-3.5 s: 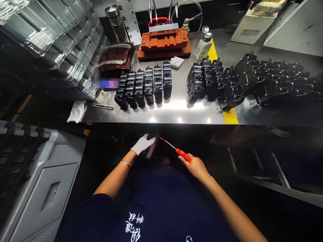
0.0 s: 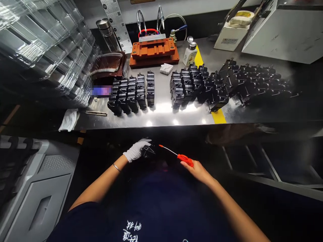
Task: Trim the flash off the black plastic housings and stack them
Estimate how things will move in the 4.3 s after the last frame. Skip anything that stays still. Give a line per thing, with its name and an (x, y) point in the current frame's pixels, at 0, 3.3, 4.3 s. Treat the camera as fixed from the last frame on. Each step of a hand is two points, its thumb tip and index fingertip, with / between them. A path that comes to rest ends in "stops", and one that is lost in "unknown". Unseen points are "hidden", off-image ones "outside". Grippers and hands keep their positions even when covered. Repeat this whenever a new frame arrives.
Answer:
black plastic housing: (148, 150) (166, 92) (166, 92)
black plastic housing: (150, 89) (135, 155) (136, 147)
left hand: (149, 150)/(151, 146) (136, 143)/(137, 148) (144, 141)/(143, 137)

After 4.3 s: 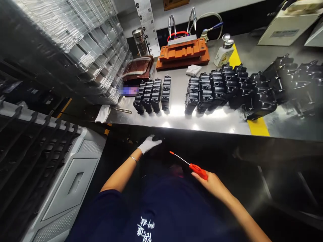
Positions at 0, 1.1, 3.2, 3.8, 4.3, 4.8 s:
red-handled trimming tool: (192, 166) (189, 159) hidden hidden (193, 163) (184, 169)
black plastic housing: (153, 147) (162, 150) (181, 96) stops
black plastic housing: (166, 93) (166, 93) (150, 150) (152, 154) (158, 148) (156, 152)
left hand: (162, 142)/(160, 138) (167, 146)/(163, 145) (150, 156)/(149, 145) (156, 145)/(155, 147) (157, 148)/(161, 146) (162, 139)/(161, 143)
right hand: (192, 173)/(193, 174) (189, 165)/(192, 168) unknown

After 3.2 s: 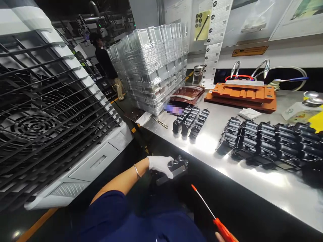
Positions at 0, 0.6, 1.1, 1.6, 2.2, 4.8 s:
red-handled trimming tool: hidden hidden (218, 219) (203, 219) (206, 211) (208, 190)
black plastic housing: (172, 171) (170, 176) (178, 174) (173, 176) (179, 179) (220, 128)
black plastic housing: (199, 124) (199, 124) (199, 124) (199, 124) (199, 124) (166, 178)
left hand: (173, 178)/(174, 166) (179, 169)/(177, 171) (179, 174)/(183, 173) (187, 167)/(182, 171) (190, 175)/(185, 173) (172, 170)/(174, 171)

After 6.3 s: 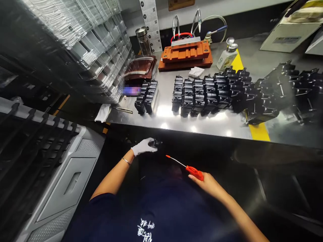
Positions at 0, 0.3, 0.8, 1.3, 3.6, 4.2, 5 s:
red-handled trimming tool: (188, 168) (180, 170) (184, 164) (188, 161) hidden (191, 168) (182, 167)
black plastic housing: (154, 145) (157, 151) (160, 152) (161, 151) hidden (168, 92) (168, 92)
black plastic housing: (151, 96) (151, 96) (151, 96) (151, 96) (154, 151) (160, 145) (160, 151)
left hand: (157, 148)/(157, 143) (164, 140)/(161, 140) (166, 145)/(162, 144) (165, 150)/(162, 149) (155, 141)/(156, 145) (162, 150)/(161, 143) (166, 141)/(163, 140)
right hand: (189, 176)/(188, 176) (182, 178)/(187, 182) (185, 170)/(190, 176) (188, 168)/(192, 172) unknown

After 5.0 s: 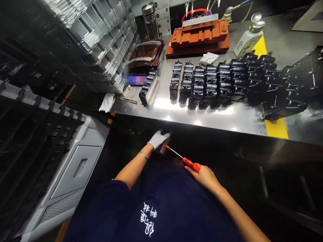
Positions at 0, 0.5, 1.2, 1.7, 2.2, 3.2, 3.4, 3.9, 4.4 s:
red-handled trimming tool: (185, 160) (191, 156) (185, 161) (189, 165) (198, 155) (195, 161) (198, 162) (192, 166) (186, 164)
black plastic housing: (163, 143) (163, 146) (159, 91) (166, 81) stops
black plastic housing: (148, 87) (148, 87) (149, 93) (149, 97) (157, 141) (162, 138) (164, 139) (163, 142) (167, 141)
left hand: (170, 134)/(167, 132) (169, 141)/(167, 140) (163, 83)/(161, 81) (153, 84)/(151, 85) (160, 144)/(162, 137) (167, 135)/(166, 135) (168, 140)/(168, 134) (170, 132)/(168, 132) (175, 132)/(170, 130)
right hand: (186, 165)/(192, 172) (190, 162)/(194, 166) (187, 168)/(190, 172) (191, 170)/(195, 176) (197, 162)/(199, 167) (195, 168)/(197, 173) (198, 169)/(201, 176) (193, 172)/(193, 174) (187, 170)/(192, 175)

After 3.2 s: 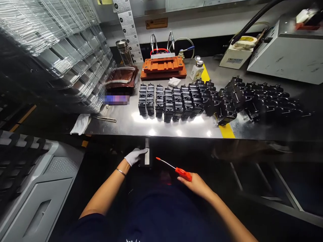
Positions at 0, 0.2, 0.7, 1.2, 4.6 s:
red-handled trimming tool: (177, 170) (180, 170) (176, 176) (170, 176) (203, 194)
black plastic housing: (145, 153) (147, 153) (146, 157) (151, 155) (131, 108)
left hand: (149, 149)/(149, 149) (151, 154)/(151, 148) (152, 146)/(150, 145) (157, 144)/(152, 144) (198, 185)/(200, 190)
right hand: (178, 178)/(181, 182) (181, 178)/(184, 184) (177, 182)/(178, 184) (172, 182)/(177, 186) (196, 187)/(197, 185)

